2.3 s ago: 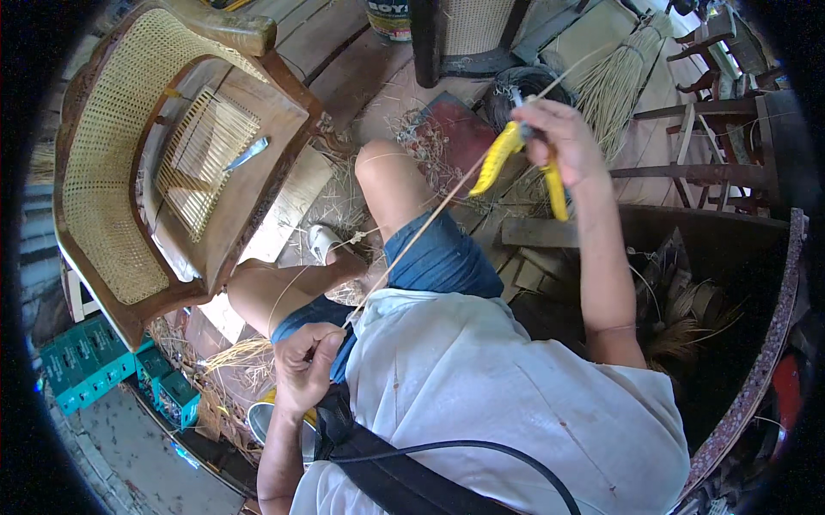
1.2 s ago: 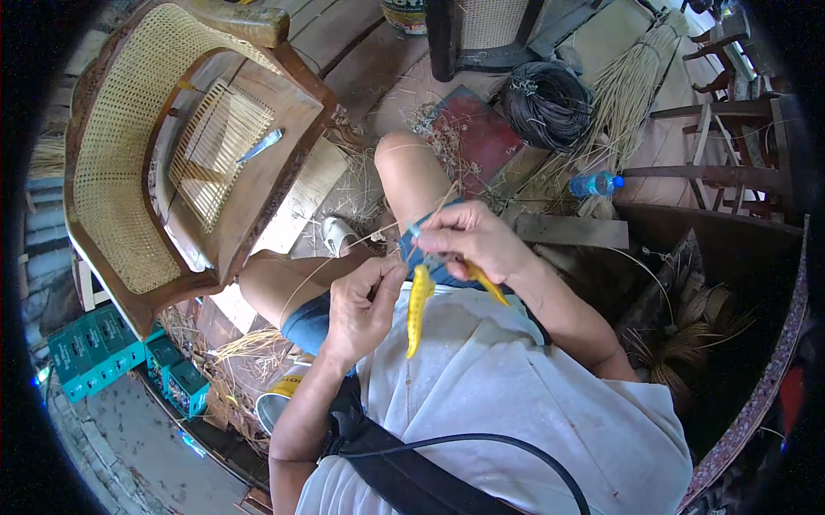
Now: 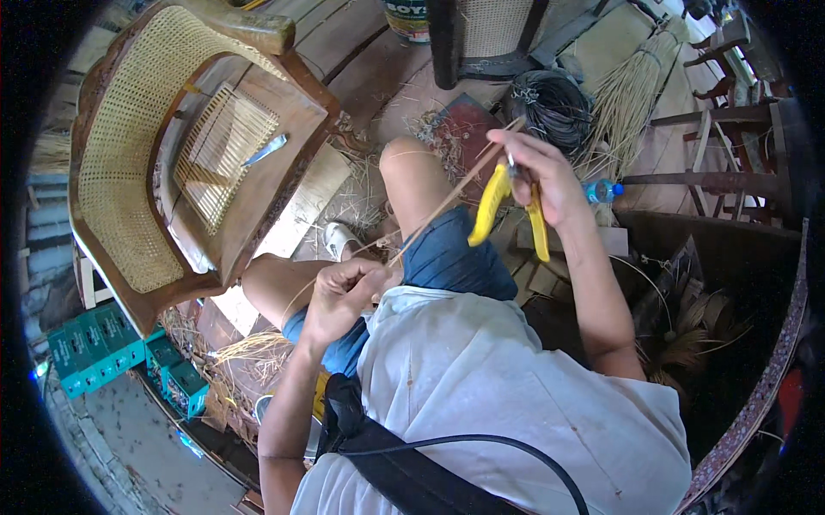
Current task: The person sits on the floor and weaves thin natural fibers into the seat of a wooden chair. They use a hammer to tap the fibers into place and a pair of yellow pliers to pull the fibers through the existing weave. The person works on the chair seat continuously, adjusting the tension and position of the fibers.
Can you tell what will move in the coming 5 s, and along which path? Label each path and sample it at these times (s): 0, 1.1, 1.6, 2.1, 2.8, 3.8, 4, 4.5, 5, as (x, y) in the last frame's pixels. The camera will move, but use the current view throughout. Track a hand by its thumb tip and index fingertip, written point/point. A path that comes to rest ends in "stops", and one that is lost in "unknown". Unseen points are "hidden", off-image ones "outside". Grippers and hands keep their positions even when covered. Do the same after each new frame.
yellow-handled pliers: (505, 183) (449, 246) (481, 266) (419, 291) (463, 226) (422, 287) (418, 286) (453, 222) (423, 283)
long thin rattan strand: (438, 210) (413, 248) (414, 214) (404, 246) (419, 241) (419, 241) (416, 246) (387, 274) (386, 243)
left hand: (385, 270)/(393, 276) (357, 329)/(361, 325) (392, 250)/(398, 254) (396, 266)/(401, 271) (353, 334)/(356, 335) (404, 263)/(411, 271) (401, 272)/(403, 278) (346, 331)/(347, 332) (363, 270)/(369, 272)
right hand: (503, 157)/(485, 153) (454, 206)/(447, 210) (463, 205)/(448, 206) (413, 252)/(408, 255) (464, 185)/(457, 192) (419, 255)/(418, 263) (413, 257)/(417, 268) (477, 177)/(473, 180) (411, 238)/(394, 246)

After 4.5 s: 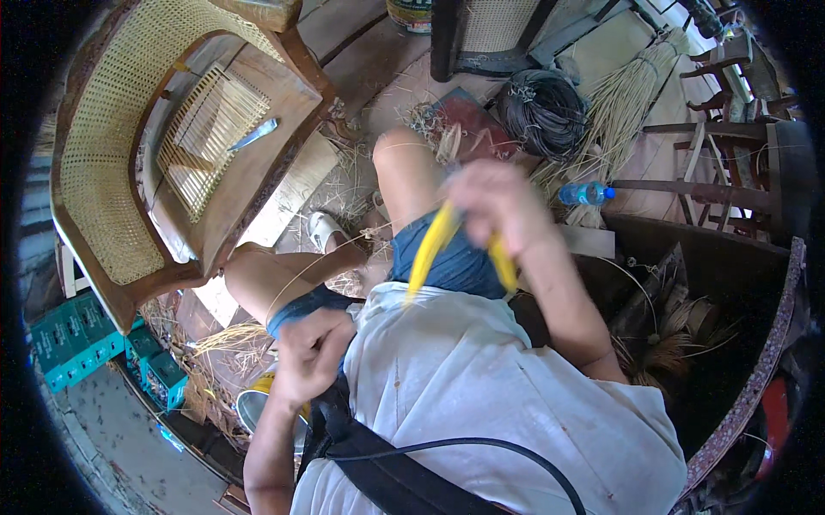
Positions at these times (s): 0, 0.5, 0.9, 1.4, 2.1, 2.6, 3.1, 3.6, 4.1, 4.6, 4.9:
yellow-handled pliers: (454, 219) (420, 281) (595, 136) (411, 288) (450, 230) (588, 115) (523, 166) (413, 284) (456, 219) (539, 136) (550, 186)
long thin rattan strand: (384, 270) (382, 237) (460, 194) (410, 245) (408, 241) (432, 214) (443, 216) (420, 240) (412, 241) (420, 234) (391, 228)
left hand: (337, 329)/(339, 329) (357, 265)/(362, 267) (346, 289)/(352, 291) (391, 274)/(397, 273) (318, 369)/(323, 368) (287, 356)/(289, 357) (377, 285)/(384, 289) (391, 277)/(394, 280) (345, 332)/(349, 331) (297, 376)/(301, 377) (395, 247)/(393, 244)
right hand: (483, 174)/(477, 177) (410, 234)/(390, 241) (593, 115)/(578, 111) (407, 261)/(402, 268) (455, 195)/(447, 199) (588, 101)/(575, 100) (521, 143)/(503, 144) (412, 254)/(412, 265) (453, 196)/(448, 204) (544, 109)/(532, 113) (542, 134)/(520, 142)

